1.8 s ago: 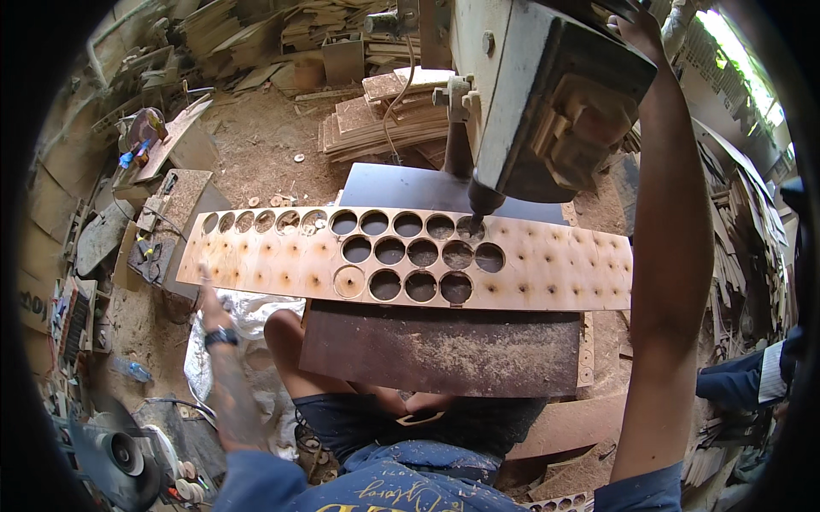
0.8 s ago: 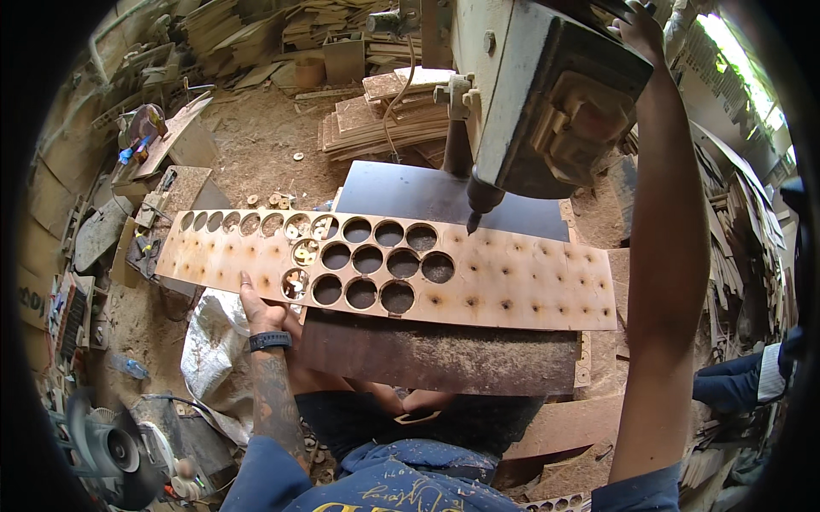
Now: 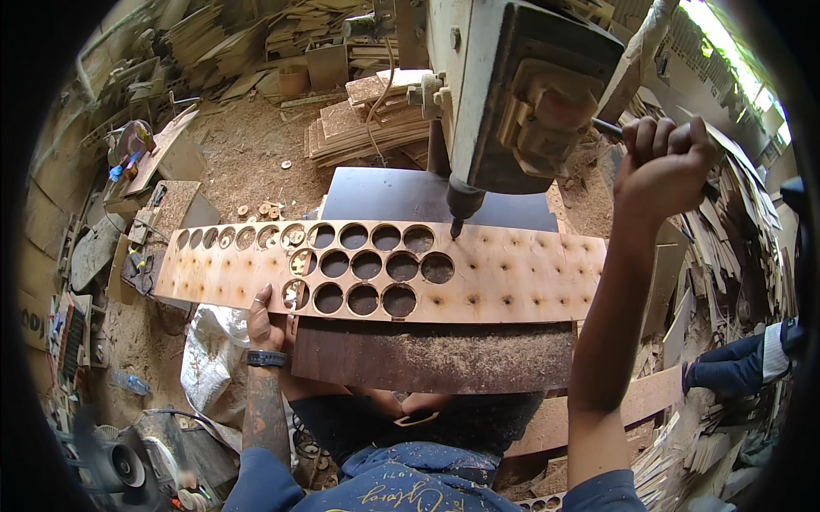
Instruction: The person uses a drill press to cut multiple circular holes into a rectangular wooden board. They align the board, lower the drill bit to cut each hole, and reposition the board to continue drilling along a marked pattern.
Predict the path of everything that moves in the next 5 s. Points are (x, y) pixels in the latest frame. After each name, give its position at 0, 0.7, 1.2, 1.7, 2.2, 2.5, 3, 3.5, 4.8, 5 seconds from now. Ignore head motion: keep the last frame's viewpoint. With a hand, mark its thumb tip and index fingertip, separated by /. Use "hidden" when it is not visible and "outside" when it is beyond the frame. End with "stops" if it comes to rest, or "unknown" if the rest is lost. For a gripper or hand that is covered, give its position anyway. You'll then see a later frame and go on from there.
wooden board with circular holes: (334, 265) (336, 265) (335, 264) (336, 264) (337, 264) (338, 264) (338, 263) (336, 262) (276, 272) (277, 272)
drill press feed handle: (628, 136) (601, 181) (592, 189) (588, 194) (587, 194) (587, 194) (600, 177) (631, 95) (610, 164) (604, 173)
left hand: (268, 283)/(278, 282) (260, 285)/(269, 280) (259, 285)/(267, 278) (262, 286)/(269, 281) (254, 285)/(269, 280) (258, 286)/(274, 284) (258, 286)/(271, 279) (247, 289)/(266, 276) (217, 290)/(226, 293) (216, 291)/(226, 296)
right hand: (696, 116)/(680, 159) (665, 215)/(634, 240) (652, 233)/(616, 250) (643, 237)/(609, 252) (643, 237)/(607, 251) (642, 235)/(607, 253) (669, 211)/(634, 233) (670, 37)/(673, 74) (680, 181)/(652, 213) (668, 204)/(637, 230)

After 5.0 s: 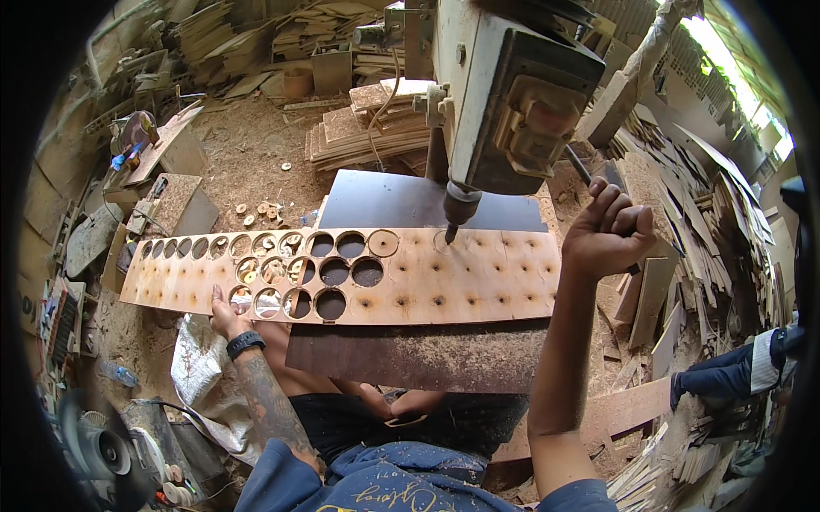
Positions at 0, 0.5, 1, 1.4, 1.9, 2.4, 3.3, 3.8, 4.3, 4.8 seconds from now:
wooden board with circular holes: (273, 269) (273, 269) (273, 269) (272, 269) (273, 268) (272, 266) (273, 266) (275, 271) (216, 268) (173, 288)
drill press feed handle: (591, 180) (581, 188) (578, 191) (578, 193) (575, 195) (586, 179) (601, 144) (590, 168) (616, 49) (614, 43)
left hand: (213, 283)/(222, 289) (214, 285)/(222, 290) (214, 284)/(223, 288) (215, 284)/(224, 290) (216, 283)/(225, 292) (216, 282)/(228, 293) (208, 299)/(230, 292) (207, 305)/(231, 316) (159, 295)/(178, 301) (131, 313)/(143, 327)
right hand: (651, 209)/(621, 234) (637, 224)/(608, 246) (634, 231)/(600, 252) (635, 232)/(601, 252) (630, 233)/(596, 252) (652, 213)/(615, 234) (673, 132)/(651, 168) (659, 192)/(627, 217) (613, 9)/(618, 26) (617, 5)/(621, 27)

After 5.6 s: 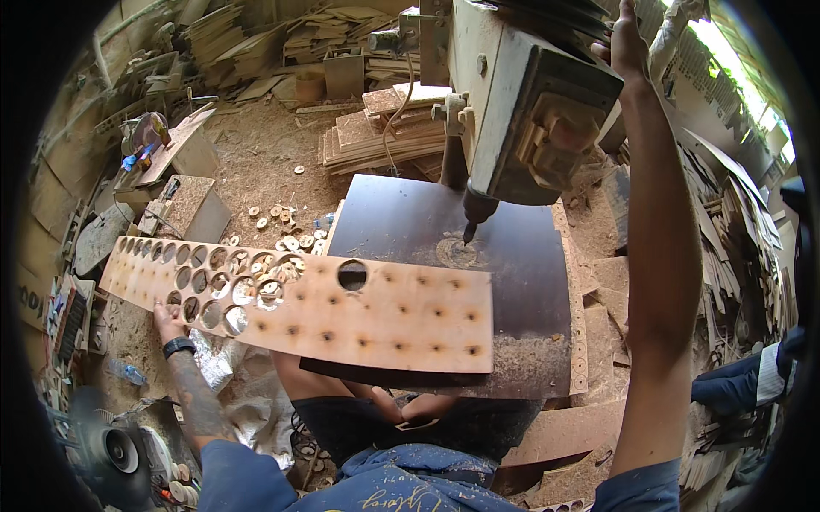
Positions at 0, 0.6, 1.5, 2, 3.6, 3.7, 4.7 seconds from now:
wooden board with circular holes: (200, 282) (303, 299) (379, 324) (395, 362) (332, 471) (332, 471) (339, 468)
drill press feed handle: (615, 46) (617, 36) (613, 36) (612, 39) (639, 126) (638, 131) (612, 195)
left hand: (154, 294)/(163, 309) (243, 334)/(259, 336) (363, 446)/(364, 440) (299, 380)/(282, 392) (257, 479)/(254, 494) (258, 477)/(256, 493) (294, 467)/(281, 484)
right hand: (613, 8)/(605, 28) outside/(614, 7) (622, 3)/(613, 7) (622, 2)/(613, 8) (702, 100)/(685, 112) (706, 112)/(687, 123) (669, 237)/(648, 264)

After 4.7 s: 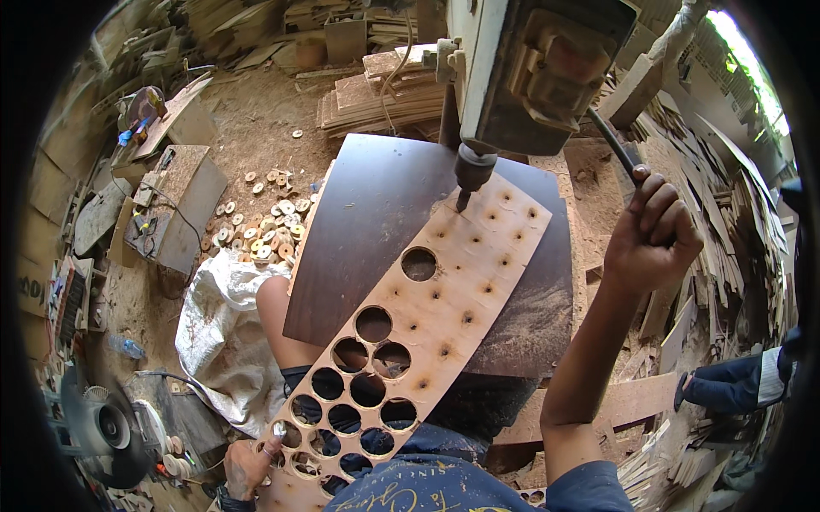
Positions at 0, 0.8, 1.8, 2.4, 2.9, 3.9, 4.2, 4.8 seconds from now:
wooden board with circular holes: (324, 442) (324, 442) (326, 443) (326, 442) (329, 441) (258, 418) (292, 437) (297, 458)
drill press feed handle: (625, 159) (614, 170) (606, 178) (604, 186) (627, 162) outside (647, 2) (656, 11)
left hand: (279, 439)/(267, 457) (276, 439)/(266, 458) (279, 440)/(266, 457) (277, 439)/(266, 457) (281, 439)/(264, 458) (231, 447)/(232, 471) (239, 443)/(239, 467) (250, 435)/(246, 460)
right hand: (688, 212)/(662, 241) (660, 228)/(639, 254) (646, 241)/(623, 260) (639, 241)/(617, 261) (688, 211)/(663, 237) outside outside unknown

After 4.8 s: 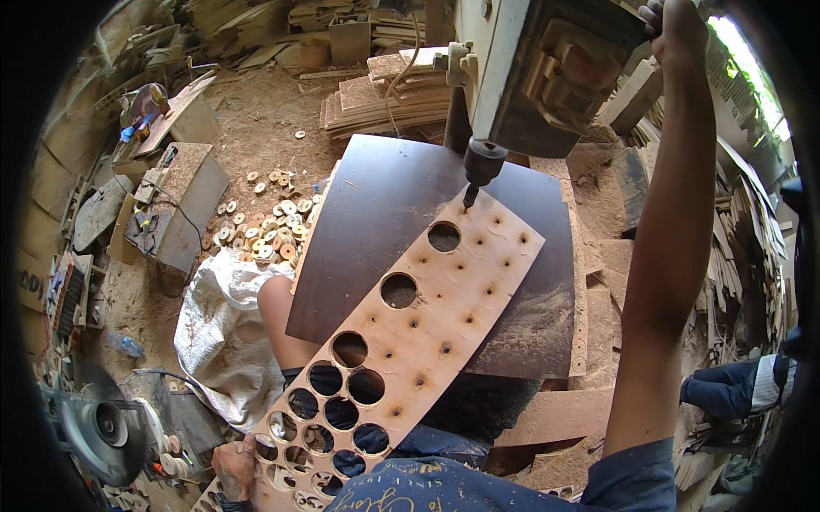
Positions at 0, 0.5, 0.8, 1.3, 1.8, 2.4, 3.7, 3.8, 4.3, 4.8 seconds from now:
drill press feed handle: (659, 18) (659, 76) (657, 71) (654, 52) (630, 148) (617, 171) (605, 180) (604, 181) (629, 152) (655, 35)
left hand: (250, 434)/(245, 460) (251, 440)/(245, 460) (253, 437)/(248, 462) (250, 432)/(243, 457) (255, 434)/(247, 458) (260, 430)/(252, 455) stops
right hand: outside (700, 32)/(708, 67) (697, 21)/(704, 49) (693, 9)/(686, 17) (698, 196)/(678, 224) (662, 225)/(638, 252) (631, 241)/(609, 255) (630, 240)/(609, 255) (697, 201)/(674, 225) outside/(663, 6)

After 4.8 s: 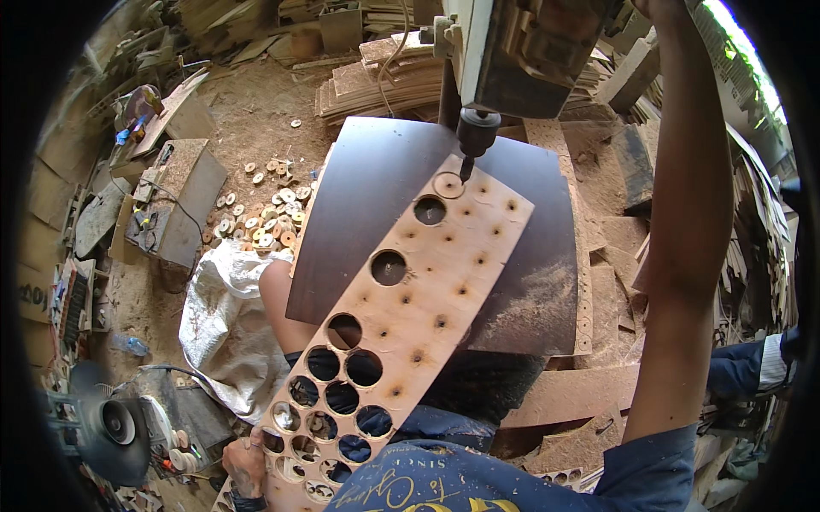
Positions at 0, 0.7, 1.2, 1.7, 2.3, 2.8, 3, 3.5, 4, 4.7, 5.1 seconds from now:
wooden board with circular holes: (304, 448) (289, 442) (337, 398) (341, 391) (345, 394) stops
drill press feed handle: (643, 4) outside outside (637, 19) (616, 113) (611, 129) (606, 131) (601, 139) (594, 145) (604, 135) (627, 104)
left hand: (263, 412)/(256, 437) (257, 418)/(254, 446) (283, 383)/(273, 410) (289, 376)/(277, 404) (290, 379)/(278, 406) (291, 394)/(282, 406) (291, 396)/(283, 405) (286, 390)/(283, 405) (286, 389)/(283, 406) (289, 390)/(283, 410) (291, 384)/(283, 405)

